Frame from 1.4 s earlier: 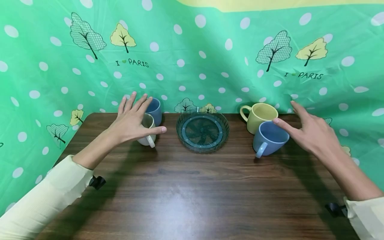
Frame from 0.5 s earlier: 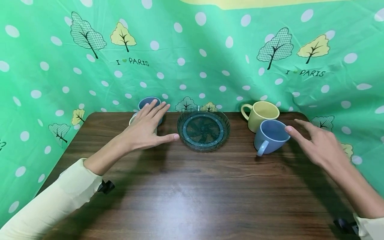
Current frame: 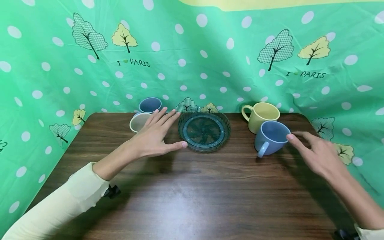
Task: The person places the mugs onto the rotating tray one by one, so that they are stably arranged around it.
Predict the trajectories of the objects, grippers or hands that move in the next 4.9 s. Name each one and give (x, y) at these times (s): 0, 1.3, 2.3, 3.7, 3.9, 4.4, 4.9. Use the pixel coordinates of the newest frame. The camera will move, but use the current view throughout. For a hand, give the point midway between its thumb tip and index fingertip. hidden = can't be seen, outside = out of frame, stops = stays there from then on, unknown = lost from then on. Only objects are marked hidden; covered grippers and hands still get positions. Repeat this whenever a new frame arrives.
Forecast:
right hand: (300, 134) (296, 146) (281, 154) (266, 151) stops

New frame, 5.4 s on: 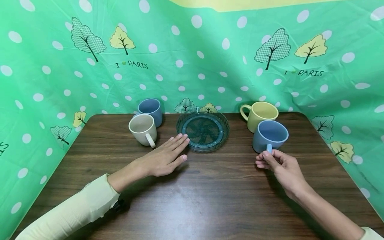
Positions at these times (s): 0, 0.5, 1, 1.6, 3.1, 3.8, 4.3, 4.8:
blue mug: (270, 137) (268, 138) (262, 138) (257, 136) (250, 129) (246, 127) (242, 126) (239, 124)
right hand: (267, 154) (271, 157) (271, 158) (268, 156) (264, 148) (260, 147) (257, 145) (254, 144)

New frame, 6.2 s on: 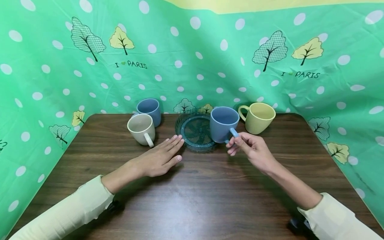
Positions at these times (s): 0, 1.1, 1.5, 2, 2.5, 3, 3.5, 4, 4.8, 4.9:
blue mug: (224, 125) (213, 127) (212, 127) (209, 128) (205, 129) (201, 130) stops
right hand: (239, 142) (228, 144) (226, 144) (222, 146) (219, 146) (217, 147) (215, 146) (214, 145) (218, 142) (218, 143)

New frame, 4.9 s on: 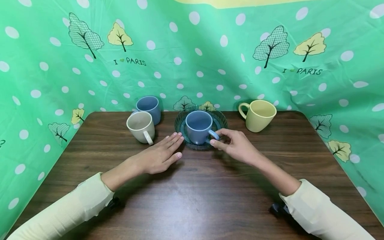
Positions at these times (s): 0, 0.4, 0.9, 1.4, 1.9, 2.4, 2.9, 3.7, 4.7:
right hand: (218, 141) (219, 141) (219, 141) (219, 141) (228, 135) (235, 127) (248, 127) (272, 124) (275, 116)

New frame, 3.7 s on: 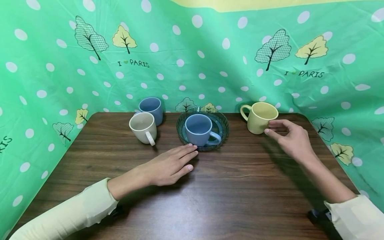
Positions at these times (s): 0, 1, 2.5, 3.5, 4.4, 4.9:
right hand: (274, 126) (277, 118) (272, 115) (271, 116) (276, 119) (278, 131)

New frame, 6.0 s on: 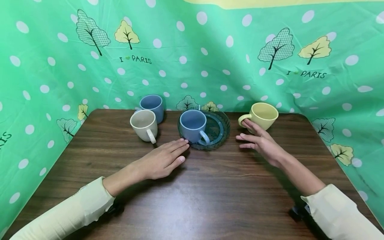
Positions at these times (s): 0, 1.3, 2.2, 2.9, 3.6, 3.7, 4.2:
yellow mug: (262, 119) (260, 119) (261, 121) (262, 119) (261, 118) (259, 118) (254, 118)
right hand: (250, 125) (247, 128) (254, 133) (267, 132) (268, 132) (267, 133) (265, 134)

